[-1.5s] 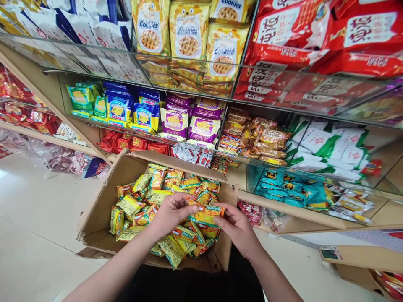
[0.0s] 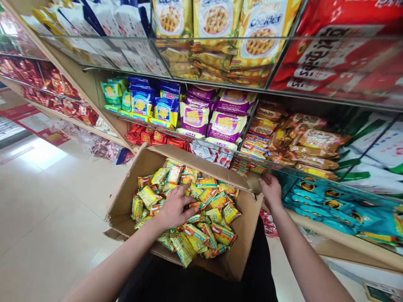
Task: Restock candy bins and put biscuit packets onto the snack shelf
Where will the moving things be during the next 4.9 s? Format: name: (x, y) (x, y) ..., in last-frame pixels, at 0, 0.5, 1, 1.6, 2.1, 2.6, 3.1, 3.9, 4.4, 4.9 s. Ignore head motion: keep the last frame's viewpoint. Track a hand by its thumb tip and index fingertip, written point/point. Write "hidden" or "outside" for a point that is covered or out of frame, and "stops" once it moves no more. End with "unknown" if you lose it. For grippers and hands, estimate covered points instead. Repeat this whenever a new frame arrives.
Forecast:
yellow-orange biscuit packet: hidden (193, 199) (195, 198) (215, 224) (221, 217) (221, 213) (233, 217) (270, 176) hidden hidden
left hand: (196, 209)/(197, 203) (192, 198)/(192, 200) (184, 193)/(187, 194) (210, 214)/(211, 214) (210, 199)/(200, 215) (225, 216)/(222, 212) (234, 236)/(230, 213) (183, 193)/(184, 190) stops
right hand: (260, 179)/(263, 173) (266, 241)/(265, 248) (264, 251)/(263, 261) (216, 232)/(218, 219) (239, 218)/(230, 219) (242, 218)/(230, 217) (239, 222)/(239, 205) (272, 183)/(274, 178) (264, 161)/(262, 163) unknown

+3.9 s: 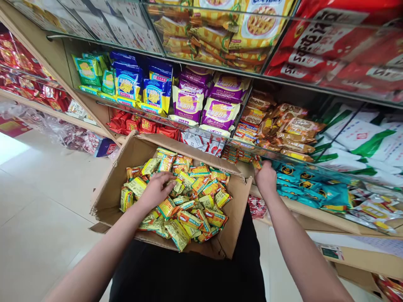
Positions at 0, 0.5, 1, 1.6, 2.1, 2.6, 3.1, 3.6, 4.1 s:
yellow-orange biscuit packet: (222, 198) (222, 198) (222, 198) (222, 198) (225, 199) (217, 199) (219, 200) (225, 197) (210, 199)
left hand: (176, 181)/(176, 178) (175, 181)/(177, 180) (176, 181)/(177, 180) (176, 183)/(177, 181) (178, 184)/(181, 181) (216, 202)/(215, 193) (215, 202)/(216, 195) (212, 196)/(213, 190) (208, 191)/(212, 184)
right hand: (258, 170)/(260, 165) (252, 151)/(249, 152) unknown

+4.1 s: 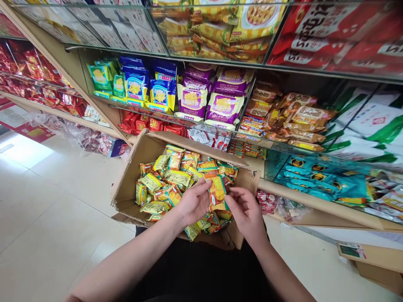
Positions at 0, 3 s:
left hand: (214, 182)/(218, 176) (208, 186)/(203, 174)
right hand: (228, 200)/(229, 192) (261, 160)/(263, 154)

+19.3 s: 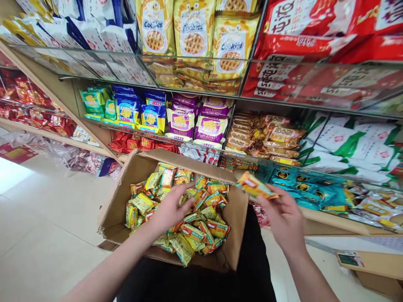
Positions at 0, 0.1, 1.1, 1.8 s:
yellow-orange biscuit packet: (256, 186) (263, 180) hidden hidden
left hand: (193, 197)/(194, 185) (176, 192)/(174, 180) (172, 193)/(172, 185) (172, 195)/(171, 189)
right hand: (258, 198)/(262, 187) (267, 188)/(270, 180) unknown

